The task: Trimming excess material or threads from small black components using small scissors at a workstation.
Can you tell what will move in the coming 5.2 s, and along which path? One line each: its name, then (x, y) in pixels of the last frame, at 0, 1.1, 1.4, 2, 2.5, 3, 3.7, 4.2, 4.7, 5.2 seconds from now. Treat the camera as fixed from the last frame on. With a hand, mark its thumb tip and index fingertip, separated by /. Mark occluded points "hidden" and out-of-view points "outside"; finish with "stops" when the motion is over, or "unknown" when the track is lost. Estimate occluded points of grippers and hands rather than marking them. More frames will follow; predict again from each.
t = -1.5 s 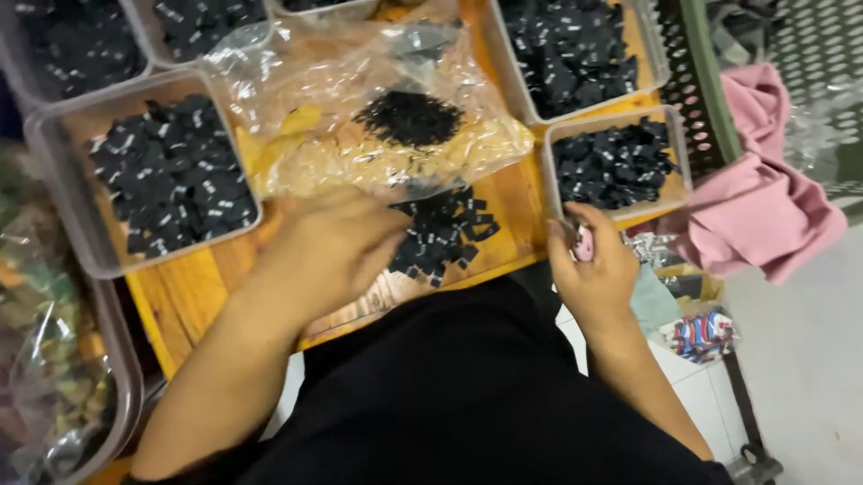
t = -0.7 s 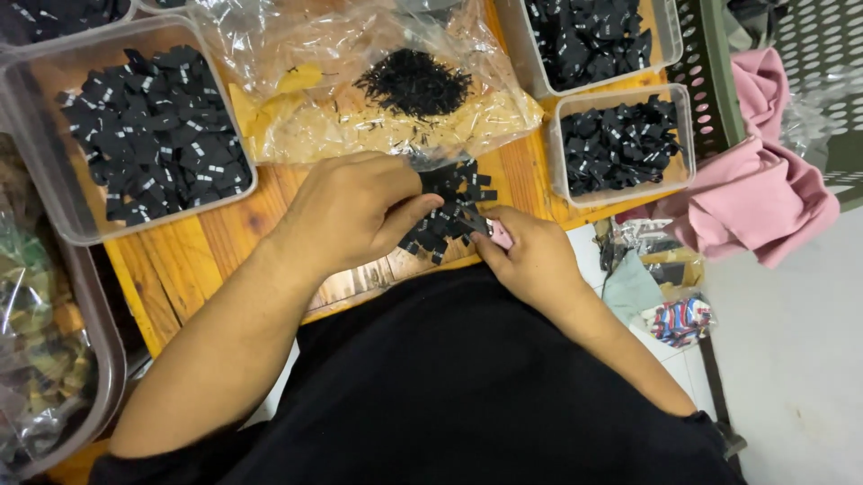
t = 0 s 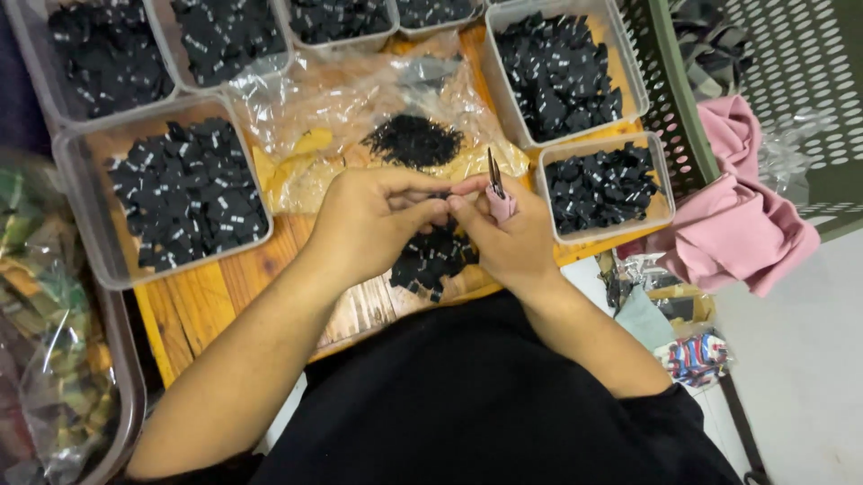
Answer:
pink-handled thread snips: (499, 193) (465, 246) (466, 200) (441, 197) (439, 201) (436, 199) (430, 194) (427, 188) (450, 176) (478, 201)
small black fabric label: (444, 197) (406, 163) (429, 179) (422, 179) (420, 185) (420, 184) (417, 180) (414, 176) (415, 174) (437, 196)
left hand: (443, 208)/(450, 185) (402, 170)/(403, 154) (423, 183)/(419, 168) (420, 185)/(414, 169) (419, 186)/(404, 148) (421, 185)/(401, 148) (416, 181)/(400, 150) (412, 180)/(397, 149) (408, 178)/(394, 154) (430, 202)/(425, 170)
right hand: (449, 197)/(455, 182) (433, 258)/(453, 239) (478, 202)/(452, 223) (456, 204)/(442, 223) (447, 209)/(438, 217) (444, 204)/(435, 215) (445, 200)/(437, 221) (439, 197)/(438, 220) (464, 182)/(459, 211) (447, 197)/(447, 190)

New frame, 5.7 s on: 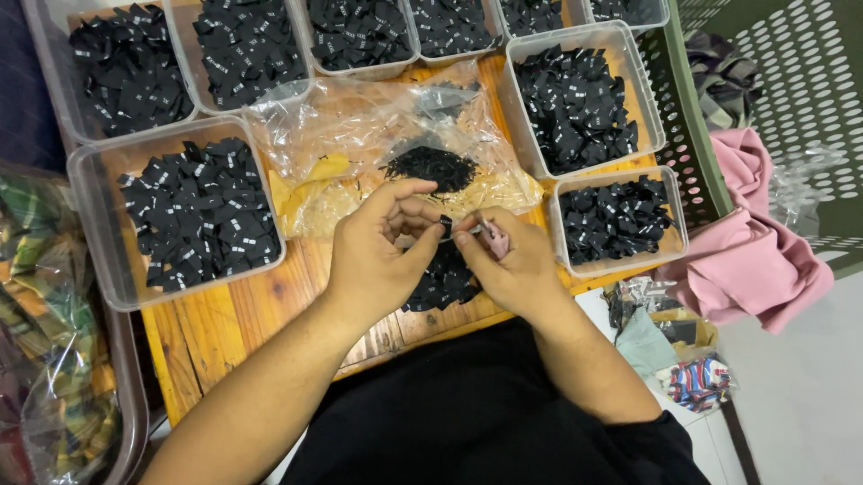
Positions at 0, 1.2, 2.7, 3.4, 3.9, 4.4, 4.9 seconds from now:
pink-handled thread snips: (492, 236) (456, 223) (447, 225) (451, 214) (448, 221) stops
small black fabric label: (446, 225) (440, 212) (434, 217) stops
left hand: (435, 229)/(433, 188) (437, 214)/(441, 207) (432, 220)/(439, 216) (426, 212)/(434, 209) stops

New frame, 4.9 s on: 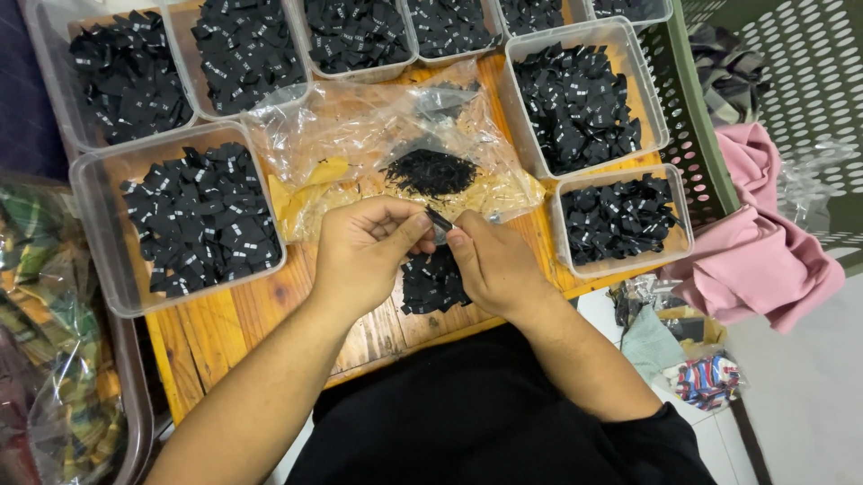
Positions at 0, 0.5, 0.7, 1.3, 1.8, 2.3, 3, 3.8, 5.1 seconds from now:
pink-handled thread snips: (444, 224) (444, 220) (451, 218) (445, 222) (469, 212) (496, 233) (502, 246) (481, 237) (486, 254)
left hand: (427, 217)/(432, 215) (425, 216)/(430, 213) (425, 216)/(430, 214) (428, 218)/(433, 216) (425, 213)/(436, 204) (430, 226)/(440, 206) (303, 42)/(307, 28) (347, 39)/(352, 10) (444, 213)/(451, 205)
right hand: (455, 229)/(456, 245) (457, 225)/(460, 244) (466, 224)/(463, 242) (457, 227)/(458, 244) (488, 219)/(475, 234) (475, 248)/(485, 234) (475, 256)/(491, 236) (472, 251)/(479, 229) (474, 259)/(478, 229)

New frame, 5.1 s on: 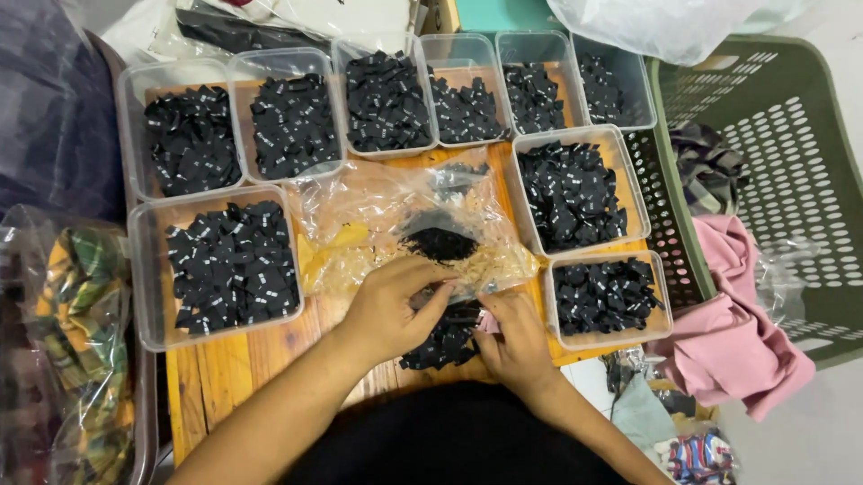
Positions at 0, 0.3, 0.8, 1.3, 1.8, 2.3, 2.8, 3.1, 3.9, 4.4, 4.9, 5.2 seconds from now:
pink-handled thread snips: (485, 319) (492, 319) (494, 315) (496, 327) (529, 338) (532, 332) (522, 337) (518, 338) (518, 334) (467, 299) (453, 293) (454, 293)
small black fabric label: hidden hidden hidden hidden hidden hidden hidden hidden (451, 309) (437, 287) (434, 284) (431, 281)
left hand: (451, 283)/(458, 276) (449, 295)/(453, 295) (442, 292)/(450, 291) (422, 255)/(424, 262) (445, 287)/(448, 288) (442, 317)/(448, 314) (440, 354)/(437, 339) (448, 354)/(433, 343) (447, 322)/(446, 305) (433, 291)/(436, 280) (427, 287)/(431, 276) (424, 284)/(426, 273)
right hand: (474, 322)/(479, 295) (477, 320)/(484, 289) (484, 319)/(485, 287) (484, 332)/(486, 304) (512, 344)/(518, 306) (522, 337)/(521, 311) (506, 322)/(509, 322) (500, 325)/(508, 324) (527, 354)/(499, 322) (467, 309)/(460, 292) (465, 304)/(457, 303) (457, 299)/(453, 295)

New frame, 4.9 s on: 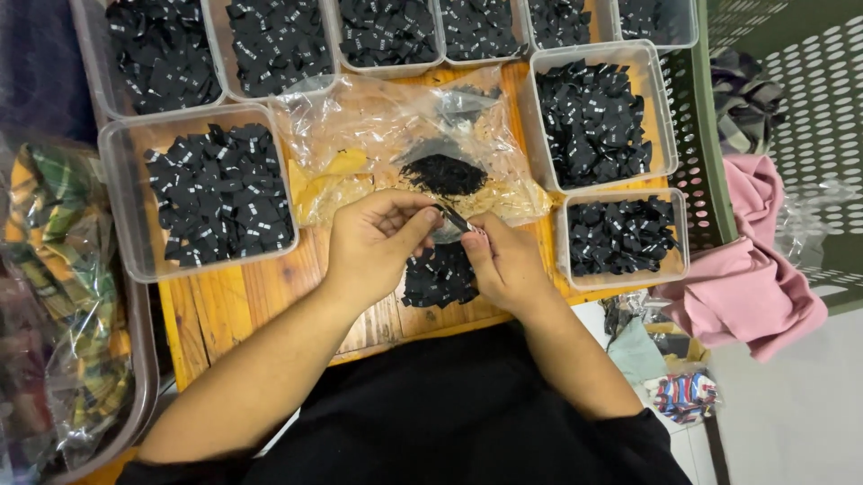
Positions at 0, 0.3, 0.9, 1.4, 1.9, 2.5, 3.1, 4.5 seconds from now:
pink-handled thread snips: (460, 222) (460, 221) (458, 222) (455, 222) (450, 219) (458, 211) (450, 214) (479, 223)

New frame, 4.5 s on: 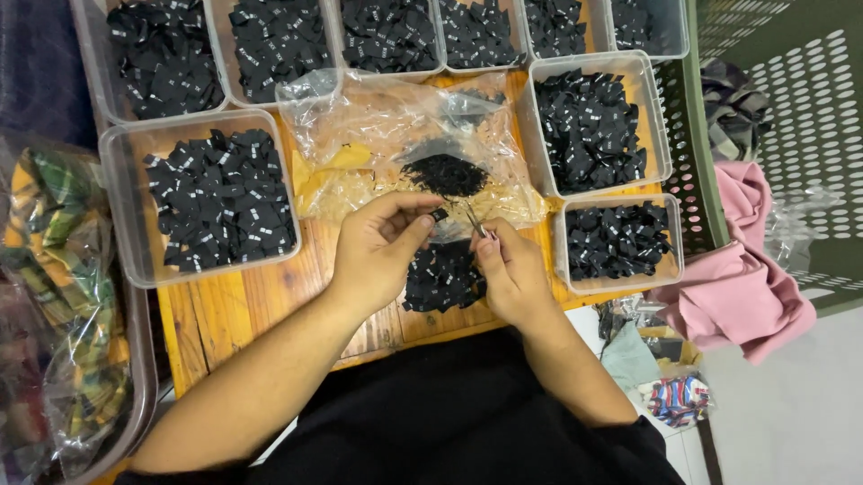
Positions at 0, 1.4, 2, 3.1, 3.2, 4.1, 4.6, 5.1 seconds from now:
pink-handled thread snips: (480, 229) (485, 240) (461, 234) stops
left hand: (430, 221)/(437, 201) (443, 231)/(437, 221) (439, 225)/(444, 217) stops

